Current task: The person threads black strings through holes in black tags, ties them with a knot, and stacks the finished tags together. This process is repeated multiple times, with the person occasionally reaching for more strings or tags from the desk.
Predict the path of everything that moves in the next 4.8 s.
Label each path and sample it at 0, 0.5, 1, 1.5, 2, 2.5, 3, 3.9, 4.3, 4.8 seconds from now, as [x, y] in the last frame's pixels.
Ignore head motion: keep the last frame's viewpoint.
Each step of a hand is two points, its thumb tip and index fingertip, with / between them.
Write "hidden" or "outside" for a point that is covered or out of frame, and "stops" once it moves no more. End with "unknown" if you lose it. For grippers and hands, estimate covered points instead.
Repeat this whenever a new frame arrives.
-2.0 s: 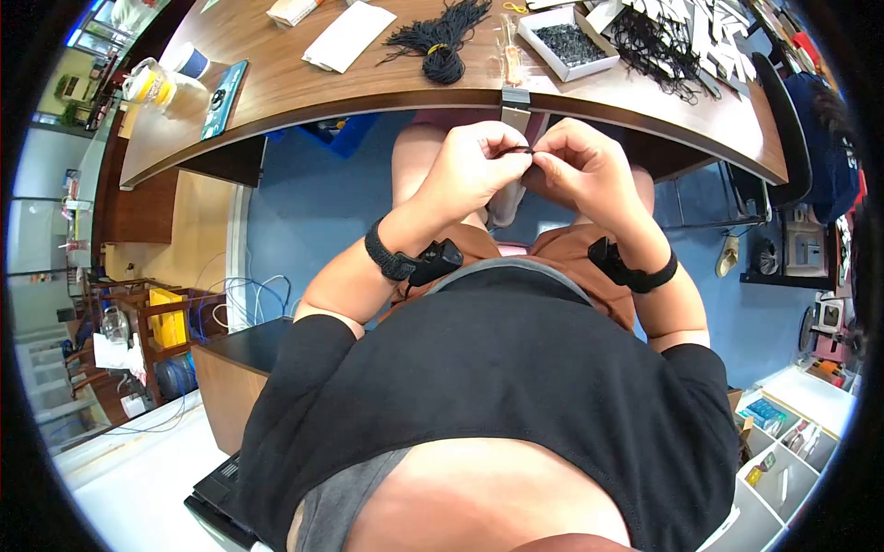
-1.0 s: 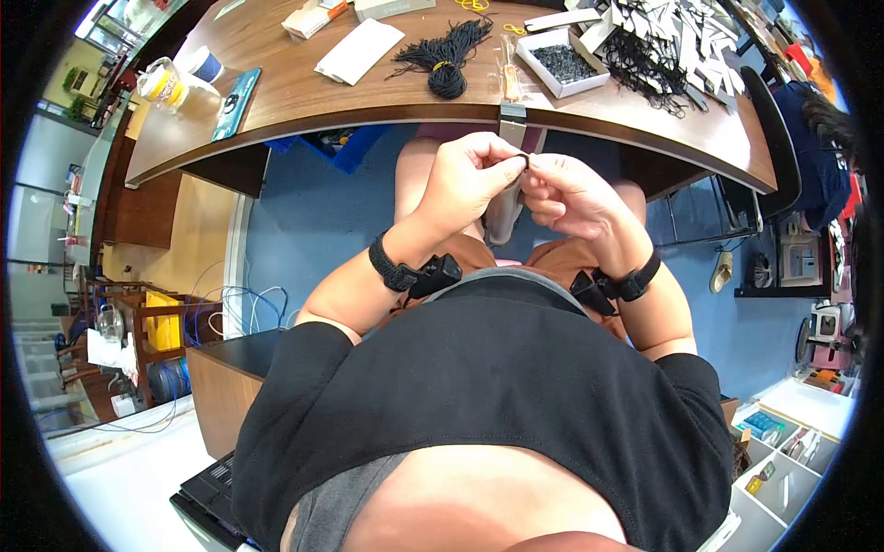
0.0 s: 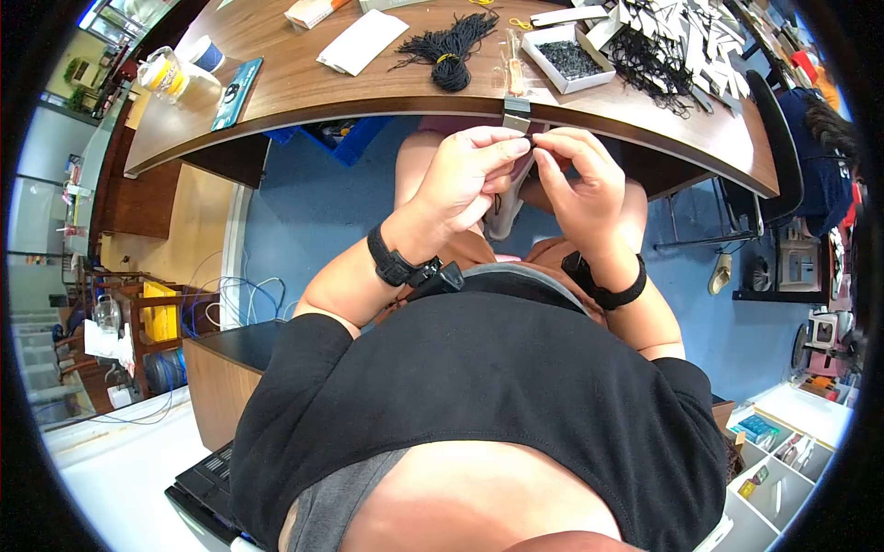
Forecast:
white paper tag: [515, 126] [515, 126] [515, 126] [515, 126] [515, 126] [515, 126] [515, 126] [497, 157] [497, 157] [493, 169]
black string: [530, 141] [540, 160] [537, 150] [511, 148] [520, 132] [515, 121] [521, 135] [508, 144] stops
left hand: [519, 142]/[527, 140] [529, 153]/[533, 154] [522, 149]/[525, 150] [504, 141]/[507, 146] [503, 132]/[512, 133] [497, 125]/[494, 124] [509, 141]/[511, 139] [506, 154]/[507, 161] stops
right hand: [542, 152]/[541, 137] [550, 157]/[553, 155] [547, 145]/[545, 131] [519, 157]/[518, 129] [530, 143]/[535, 138] [535, 130]/[535, 133] [535, 131]/[541, 121] [523, 122]/[522, 115] [520, 125]/[525, 123] [512, 157]/[514, 152]

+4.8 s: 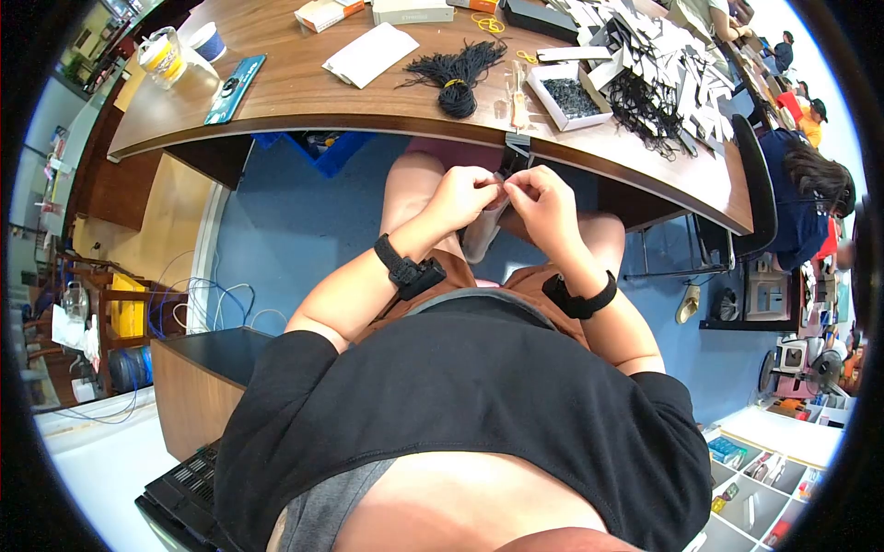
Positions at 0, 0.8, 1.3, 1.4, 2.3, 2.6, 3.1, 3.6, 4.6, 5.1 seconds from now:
white paper tag: [496, 200] [524, 170] [544, 184] [551, 189] [546, 111] hidden hidden hidden hidden hidden
white paper tag: hidden hidden hidden hidden hidden [367, 44] [515, 172] [518, 175] [490, 155] [547, 175]
left hand: [500, 188]/[500, 197] [470, 182]/[469, 188] [494, 171]/[515, 184] [497, 178]/[506, 154] [482, 119]/[468, 87] [373, 69]/[360, 63] [481, 179]/[481, 179] [505, 177]/[499, 177] [444, 115]/[452, 79] [513, 172]/[548, 208]
right hand: [510, 188]/[512, 184] [552, 154]/[543, 154] [521, 183]/[520, 180] [542, 166]/[533, 174] [600, 128]/[602, 135] [657, 75]/[668, 70] [513, 175]/[506, 172] [511, 178]/[510, 187] [517, 135]/[517, 135] [539, 205]/[548, 200]

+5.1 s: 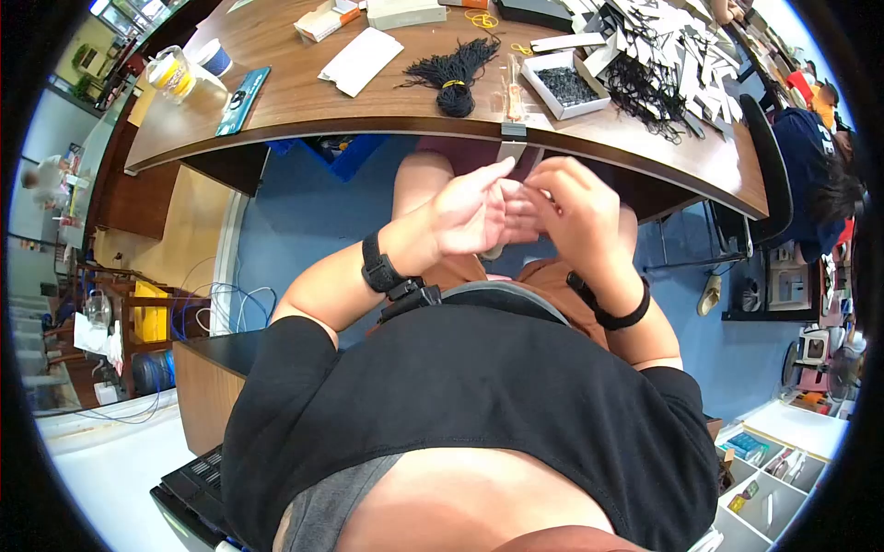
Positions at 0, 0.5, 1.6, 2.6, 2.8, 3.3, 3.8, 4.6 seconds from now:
black string: [532, 190] [499, 211] [519, 160] [527, 157] [523, 157] [517, 175] [532, 135] hidden
left hand: [506, 163]/[542, 196] [503, 138]/[520, 144] [510, 158]/[527, 168] [516, 156]/[525, 162] [523, 157]/[534, 164] [477, 218]/[478, 215] [535, 138]/[546, 135] [509, 118]/[516, 128]
right hand: [529, 193]/[537, 187] [512, 242]/[514, 231] [533, 153]/[525, 155] [536, 160]/[537, 155] [528, 158]/[525, 146] [570, 135]/[565, 131] [539, 133]/[536, 133] [577, 84]/[580, 85]

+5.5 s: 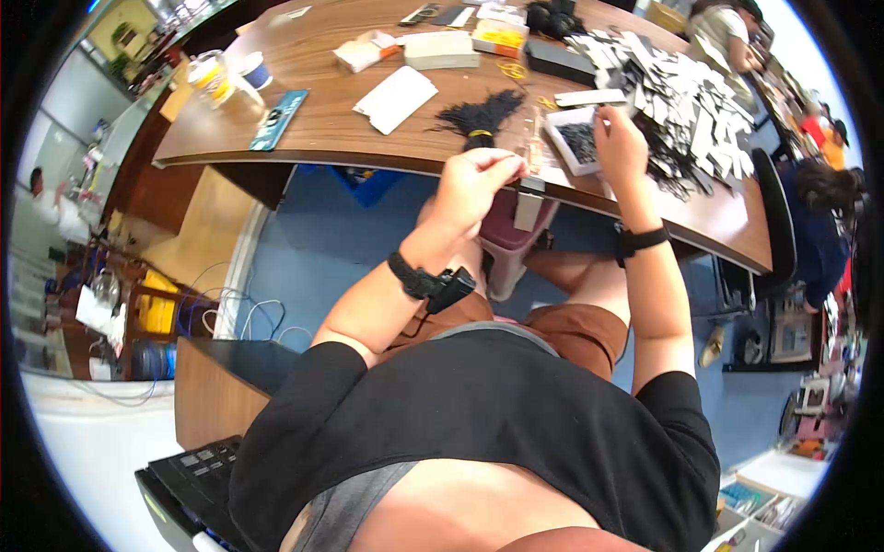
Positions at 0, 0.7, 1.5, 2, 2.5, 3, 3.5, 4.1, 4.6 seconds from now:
black string: [524, 168] [526, 169] [526, 177] [525, 184] [523, 192] [522, 204] [526, 202] [538, 221] [518, 214]
left hand: [516, 161]/[523, 163] [521, 173]/[522, 172] [526, 180]/[530, 177] [524, 186]/[529, 187] [520, 202]/[525, 202] [519, 210]/[523, 218] [525, 209]/[528, 213] [520, 198]/[534, 210] [525, 224]/[529, 220]
right hand: [600, 121]/[603, 117] [554, 163]/[554, 163] [541, 178]/[541, 173] [533, 184]/[529, 184] [532, 190]/[526, 190] [531, 209]/[526, 195] [535, 207]/[532, 194] [543, 235]/[545, 227] [531, 214]/[529, 210]

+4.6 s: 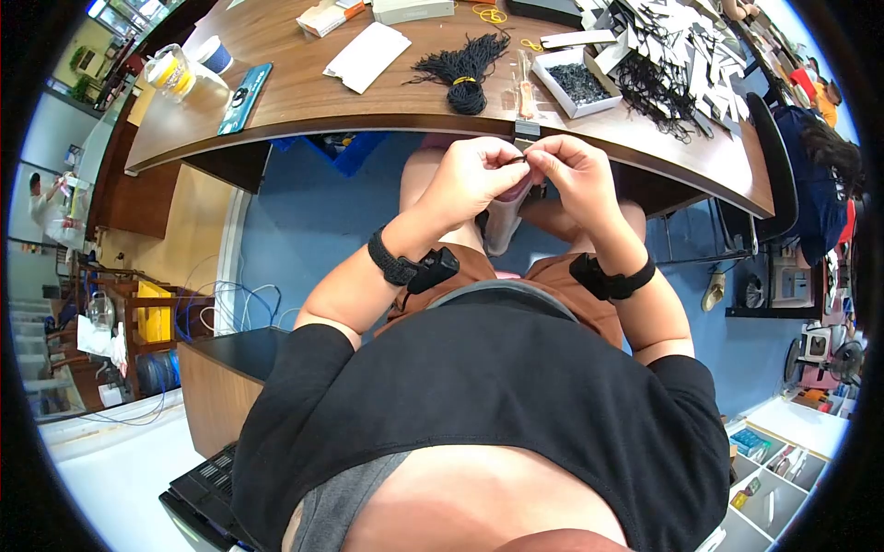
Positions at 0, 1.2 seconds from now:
right hand: [531, 160]/[528, 155] [539, 162]/[537, 180]

